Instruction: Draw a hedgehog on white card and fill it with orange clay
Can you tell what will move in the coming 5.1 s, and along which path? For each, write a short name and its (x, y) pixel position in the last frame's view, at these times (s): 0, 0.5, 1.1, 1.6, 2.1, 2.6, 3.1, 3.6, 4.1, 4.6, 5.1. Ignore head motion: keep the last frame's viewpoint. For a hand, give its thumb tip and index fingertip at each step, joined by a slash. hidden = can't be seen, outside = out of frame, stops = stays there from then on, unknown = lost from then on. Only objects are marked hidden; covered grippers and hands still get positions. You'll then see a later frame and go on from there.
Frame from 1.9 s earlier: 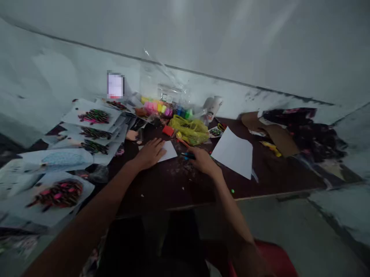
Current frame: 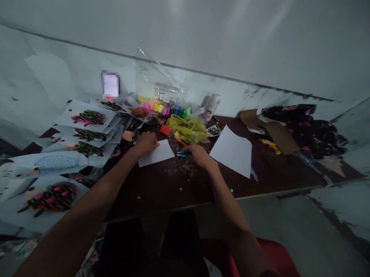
blue utility knife: (185, 153) (185, 151) (185, 153) (184, 153) (183, 155) (182, 156) (179, 157) (177, 158) (176, 157) (173, 158) (170, 158)
left hand: (157, 143)/(155, 142) (157, 139)/(159, 138) (164, 150)/(170, 147) (164, 152)/(171, 150) (164, 152)/(171, 149) (161, 150)/(171, 149) (160, 149)/(170, 149) (158, 149)/(170, 144) (156, 149)/(169, 142) stops
right hand: (189, 156)/(181, 153) (188, 154)/(181, 150) (187, 156)/(181, 151) (186, 157)/(180, 152) (185, 158)/(180, 152) (182, 158)/(178, 152) (179, 159)/(175, 152) (177, 159)/(173, 154) (176, 160)/(173, 154) (174, 161)/(172, 156) (171, 161)/(169, 157)

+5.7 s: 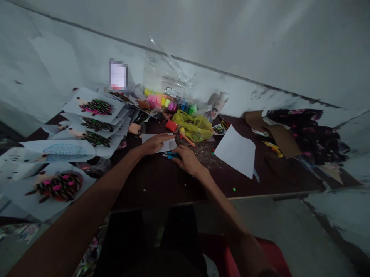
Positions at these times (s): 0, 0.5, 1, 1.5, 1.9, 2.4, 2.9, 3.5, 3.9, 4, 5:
blue utility knife: (171, 155) (178, 154) (181, 152) (175, 156) (173, 156) (169, 156) (167, 157) (189, 152) (208, 151) (212, 154) (220, 156)
white card: (159, 143) (161, 143) (163, 144) (163, 143) (164, 144) (163, 144) (164, 143) (163, 144) (165, 145) (166, 144) (180, 128)
left hand: (161, 144)/(174, 137) (161, 142)/(173, 134) (159, 141)/(167, 140) (157, 142)/(167, 142) (158, 143)/(168, 142) (159, 143)/(167, 142) (159, 143)/(168, 142) (159, 142)/(167, 139) (163, 142)/(158, 137) (164, 142)/(158, 137) (166, 133)/(160, 135)
right hand: (172, 159)/(171, 155) (179, 158)/(178, 153) (182, 155)/(180, 151) (176, 158)/(174, 153) (175, 158)/(173, 154) (171, 159)/(169, 155) (169, 159)/(167, 155) (192, 154)/(191, 150) (208, 152)/(206, 149) (206, 151)/(205, 147) (195, 126)/(194, 135)

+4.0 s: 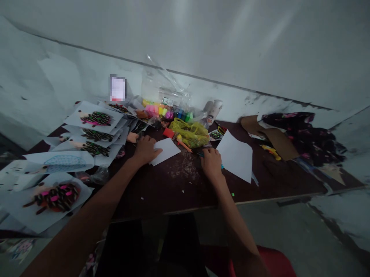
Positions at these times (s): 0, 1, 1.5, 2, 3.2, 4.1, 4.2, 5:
blue utility knife: (207, 158) (215, 161) stops
white card: (163, 151) (176, 135) (192, 125) (170, 146) (164, 164) (169, 143) (168, 145) (159, 153)
white card: hidden (157, 138) (159, 122) hidden (183, 129) stops
left hand: (161, 149)/(156, 145) (162, 140)/(157, 142) (154, 128)/(154, 126) unknown
right hand: (203, 157)/(201, 153) (190, 132)/(190, 141) (198, 134)/(197, 134) (183, 144)/(182, 148) (174, 155)/(168, 153) (181, 141)/(178, 143) (181, 142)/(177, 144) (170, 160)/(165, 161)

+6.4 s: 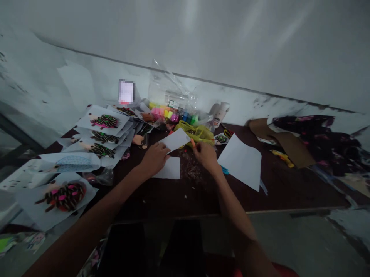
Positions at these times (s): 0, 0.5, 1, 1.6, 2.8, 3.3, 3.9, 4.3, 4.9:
white card: (174, 141) (173, 132) stops
orange pen: (194, 145) (197, 144) (192, 148) (164, 153) (161, 155) stops
left hand: (168, 156)/(170, 154) (175, 138)/(178, 136) (160, 146)/(163, 146) (154, 156)/(155, 155) (147, 159)/(153, 157) stops
right hand: (194, 148)/(195, 149) (193, 141)/(195, 146) (188, 143)/(192, 151) (158, 153)/(159, 157) (155, 155)/(155, 160) (154, 156)/(154, 160) (155, 157)/(154, 160) stops

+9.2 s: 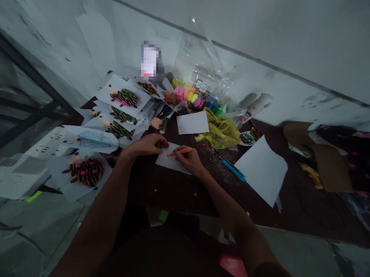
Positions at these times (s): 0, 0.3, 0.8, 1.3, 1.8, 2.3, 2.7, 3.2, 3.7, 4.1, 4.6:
orange pen: (180, 152) (181, 152) (183, 152) (184, 151) (185, 151) (185, 151) (185, 152) (185, 152) (185, 151) stops
left hand: (161, 151)/(168, 148) (161, 151)/(167, 148) (161, 151)/(167, 148) (161, 151)/(167, 148) (161, 151)/(167, 148) (163, 157)/(168, 149) (160, 157)/(168, 149) (167, 160)/(172, 149) stops
right hand: (174, 151)/(171, 153) (176, 151)/(173, 154) (178, 152)/(175, 154) (179, 151)/(177, 153) (179, 150)/(177, 152) (179, 151)/(177, 153) (180, 151)/(178, 152) (180, 151)/(178, 155) (180, 150)/(179, 153) stops

